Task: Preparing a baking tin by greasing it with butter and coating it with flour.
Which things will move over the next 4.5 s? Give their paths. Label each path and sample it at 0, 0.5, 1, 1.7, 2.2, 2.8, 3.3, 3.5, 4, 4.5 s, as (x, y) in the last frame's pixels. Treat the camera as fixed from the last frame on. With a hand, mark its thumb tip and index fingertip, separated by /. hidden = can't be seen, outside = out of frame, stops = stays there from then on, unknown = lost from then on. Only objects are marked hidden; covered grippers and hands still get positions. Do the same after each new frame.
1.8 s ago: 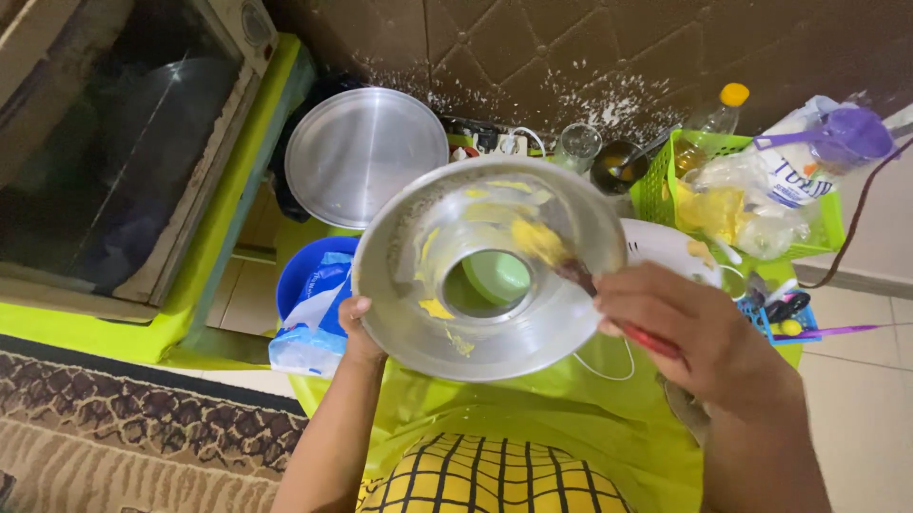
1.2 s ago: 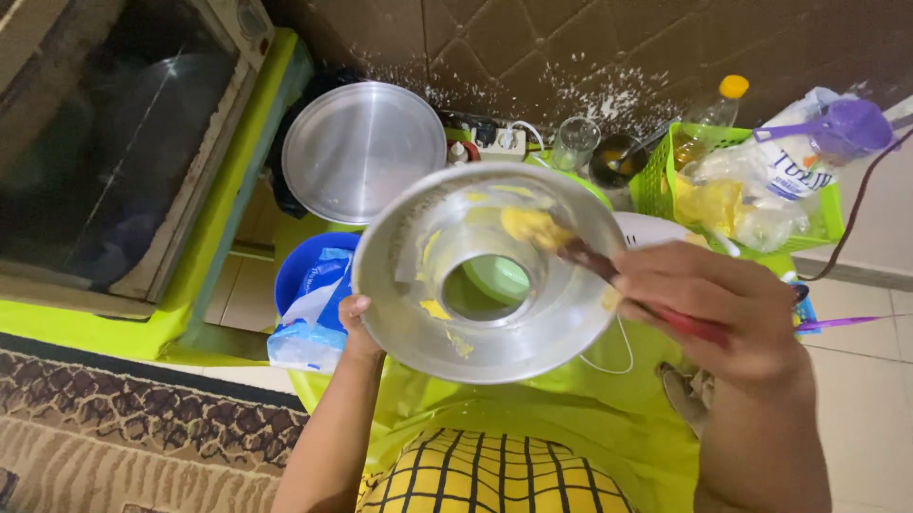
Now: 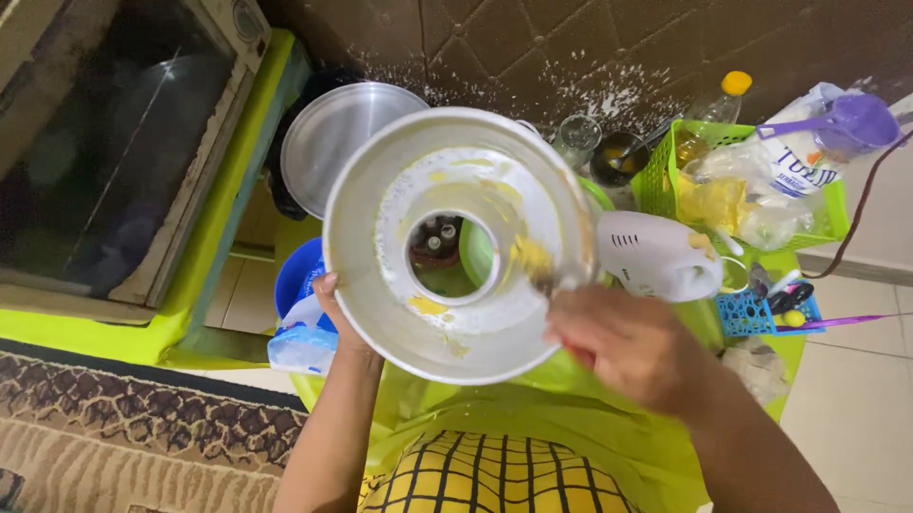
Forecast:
aluminium ring cake tin: (458, 248) (457, 246) (474, 219) (473, 218) (487, 212) (498, 215) (519, 237) (552, 263) (551, 255) (519, 237)
red-handled pastry brush: (551, 292) (556, 299) (547, 308) (535, 329) (557, 307) (622, 304) (575, 309) (563, 298) (498, 333) (631, 284)
left hand: (330, 279)/(361, 246) (333, 275)/(365, 243) (348, 272)/(376, 245) (348, 273)/(380, 244) (376, 281)/(404, 246) (385, 283)/(413, 250) (455, 311)/(427, 232) (493, 344)/(460, 230) (446, 298)/(454, 227) (390, 269)/(419, 252)
right hand: (563, 326)/(547, 329) (573, 333)/(572, 316) (551, 327)/(559, 324) (554, 355)/(562, 335) (568, 324)/(573, 308) (641, 316)/(652, 304) (585, 331)/(601, 318) (570, 306)/(574, 296) (505, 365)/(502, 345) (640, 294)/(652, 281)

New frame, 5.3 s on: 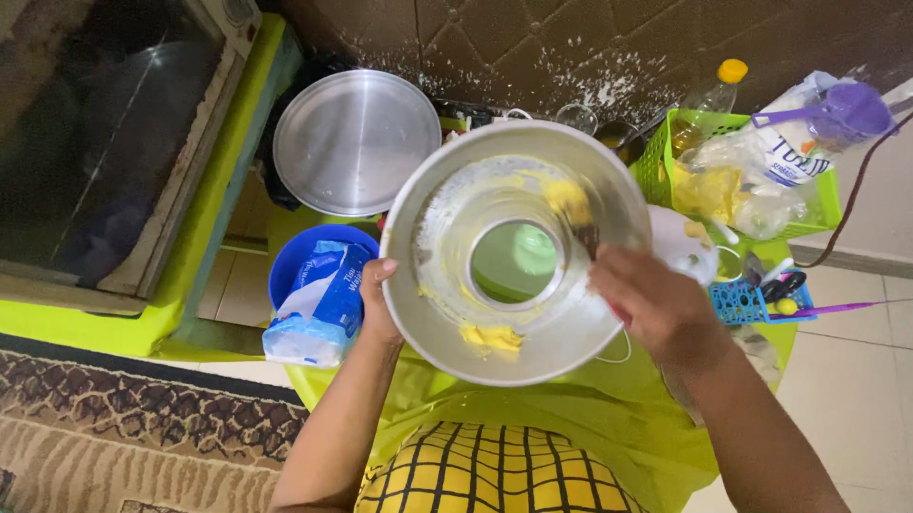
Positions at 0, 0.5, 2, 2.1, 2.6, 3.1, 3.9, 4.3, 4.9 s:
aluminium ring cake tin: (515, 254) (529, 266) (524, 258) (528, 262) (513, 250) (510, 221) (517, 214) (510, 208) (507, 216)
red-handled pastry brush: (592, 249) (642, 239) (649, 221) (619, 210) (640, 229) (595, 283) (552, 299) (563, 310) (539, 330)
left hand: (383, 259)/(419, 244) (429, 304)/(412, 290) (392, 272)/(422, 247) (394, 270)/(430, 253) (376, 261)/(413, 244) (375, 264)/(403, 245) (406, 288)/(415, 250) (408, 284)/(394, 219) (434, 286)/(408, 198)
right hand: (606, 289)/(593, 270) (652, 242)/(660, 234) (665, 246)/(685, 218) (625, 246)/(625, 231) (658, 259)/(645, 242) (601, 293)/(600, 290) (591, 299)/(583, 291) (574, 322)/(572, 311) (543, 339)/(542, 330)

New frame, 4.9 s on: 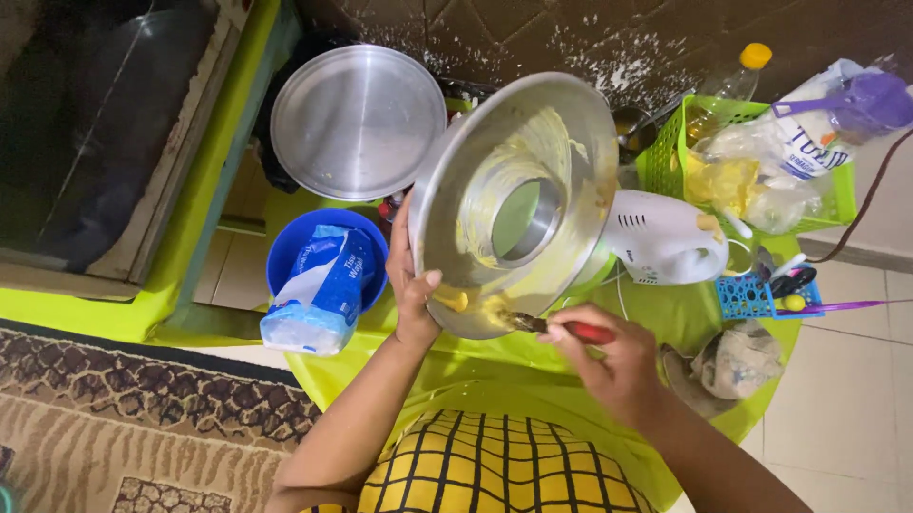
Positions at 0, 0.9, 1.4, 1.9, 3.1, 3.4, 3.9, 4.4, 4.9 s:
aluminium ring cake tin: (514, 208) (520, 220) (528, 237) (518, 242) (533, 217) (520, 207) (545, 230) (513, 255) (534, 286)
red-handled pastry brush: (544, 326) (609, 196) (587, 190) (580, 191) (547, 315) (563, 302) (540, 302) (685, 204) (602, 214)
left hand: (436, 281)/(409, 187) (425, 276)/(418, 185) (421, 269)/(420, 200) (412, 265)/(415, 196) (432, 290)/(424, 189) (422, 300)/(399, 197) (449, 322)/(435, 223) (372, 217)/(405, 211) (418, 207)/(455, 212)
right hand: (548, 335)/(547, 326) (598, 248)/(584, 225) (592, 248)/(574, 219) (581, 251)/(567, 225) (580, 307)/(566, 301) (593, 289)/(588, 283) (581, 298)/(561, 291) (698, 251)/(709, 228) (653, 281)/(615, 260)

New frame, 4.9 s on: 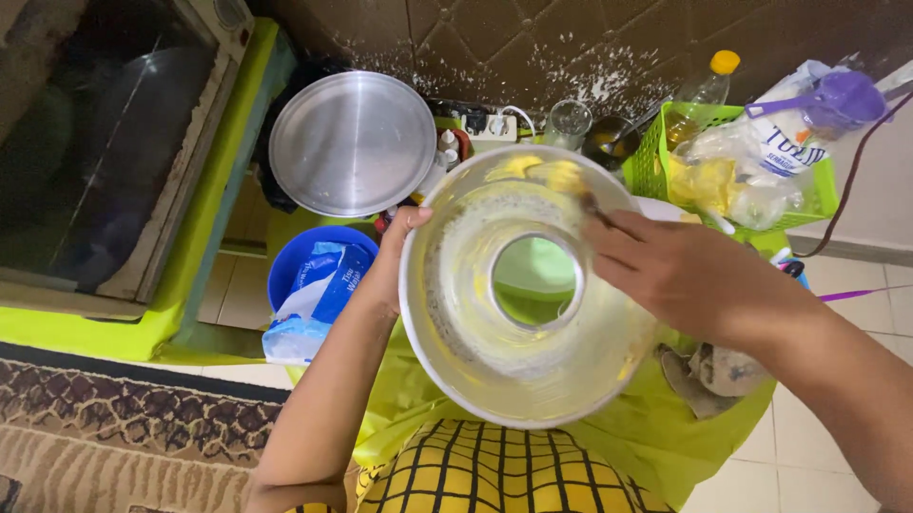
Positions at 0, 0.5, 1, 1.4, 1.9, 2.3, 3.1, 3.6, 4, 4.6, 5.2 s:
aluminium ring cake tin: (531, 285) (548, 287) (548, 286) (532, 279) (526, 277) (529, 279) (521, 263) (524, 253) (518, 253) (522, 243) (557, 260)
red-handled pastry brush: (591, 211) (560, 211) (584, 208) (628, 274) (619, 266) (626, 221) (633, 296) (625, 302) (693, 213) (705, 238) (623, 201)
left hand: (417, 213)/(452, 219) (438, 210)/(474, 220) (447, 209)/(474, 215) (435, 218)/(464, 222) (430, 216)/(459, 230) (443, 223)/(476, 209) (420, 226)/(452, 212) (426, 231)/(444, 179) (401, 236)/(434, 203) (394, 264)/(421, 243) (428, 273)/(455, 241)
right hand: (642, 272)/(606, 254) (616, 258)/(586, 254) (626, 244)/(597, 238) (649, 292)/(625, 284) (643, 315)/(628, 299) (694, 280)/(636, 257) (647, 279)/(639, 277) (635, 282)/(625, 285) (704, 210)/(710, 201) (734, 241)/(741, 243) (641, 223)/(645, 204)

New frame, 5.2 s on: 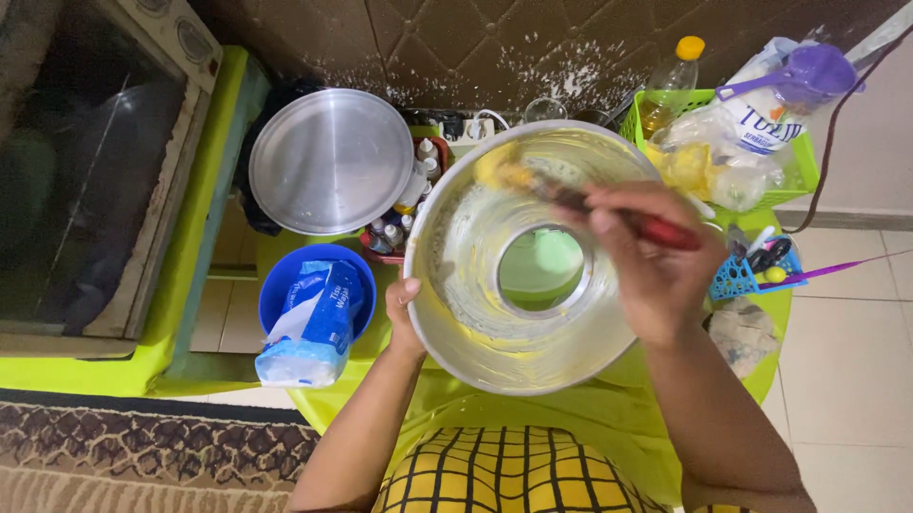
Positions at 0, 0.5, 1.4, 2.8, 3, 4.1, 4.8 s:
aluminium ring cake tin: (536, 259) (530, 256) (536, 276) (541, 271) (555, 266) (526, 246) (497, 214)
red-handled pastry brush: (579, 201) (688, 168) (555, 222) (534, 201) (507, 202) (464, 246) (569, 301)
left hand: (408, 283)/(436, 248) (437, 291)/(414, 278) (405, 268)/(423, 253) (399, 259)/(435, 251) (407, 260)/(441, 246) (383, 246)/(426, 217) (361, 275)/(370, 222)
right hand: (597, 221)/(600, 202) (719, 149)/(719, 146) (553, 233)/(549, 231) (516, 209)/(526, 211) (492, 216)/(489, 216) (505, 263)/(471, 269) (596, 324)/(573, 308)

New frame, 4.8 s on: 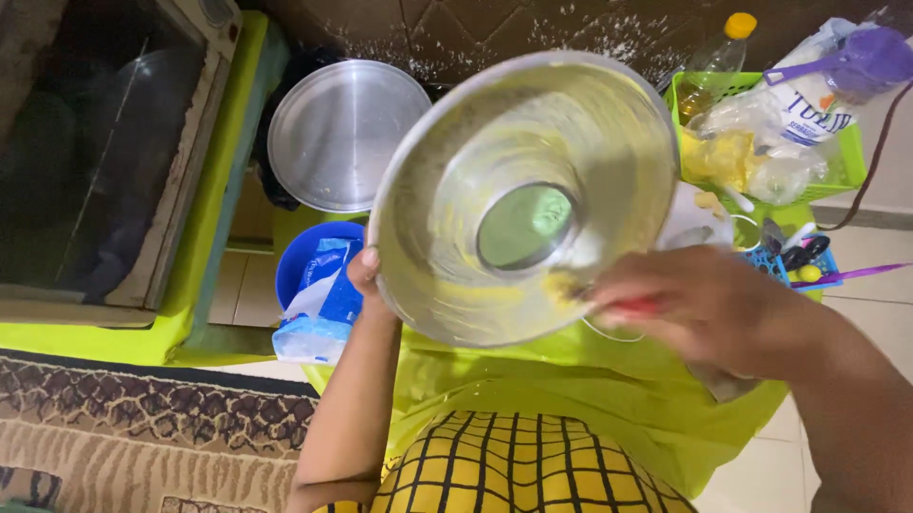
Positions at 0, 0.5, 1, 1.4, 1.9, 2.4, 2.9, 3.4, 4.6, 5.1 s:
aluminium ring cake tin: (524, 202) (540, 190) (542, 190) (481, 175) (483, 180) (477, 174) (483, 178) (497, 197) (514, 221) (523, 233)
red-handled pastry brush: (599, 298) (631, 243) (539, 290) (613, 269) (640, 225) (615, 240) (596, 271) (592, 280) (634, 201) (639, 229)
left hand: (380, 260)/(391, 205) (453, 309)/(424, 173) (468, 313)/(432, 186) (392, 303)/(369, 193) (376, 307)/(366, 209) (368, 289)/(370, 209) (378, 280)/(378, 186) (397, 276)/(401, 186) (419, 282)/(423, 194) (393, 303)/(416, 200)
right hand: (627, 324)/(603, 306) (661, 234)/(663, 233) (576, 274)/(567, 273) (665, 251)/(656, 257) (686, 217)/(681, 210) (647, 234)/(646, 226) (623, 271)/(622, 265) (625, 283)/(629, 276) (672, 201)/(679, 197) (701, 222)/(687, 205)

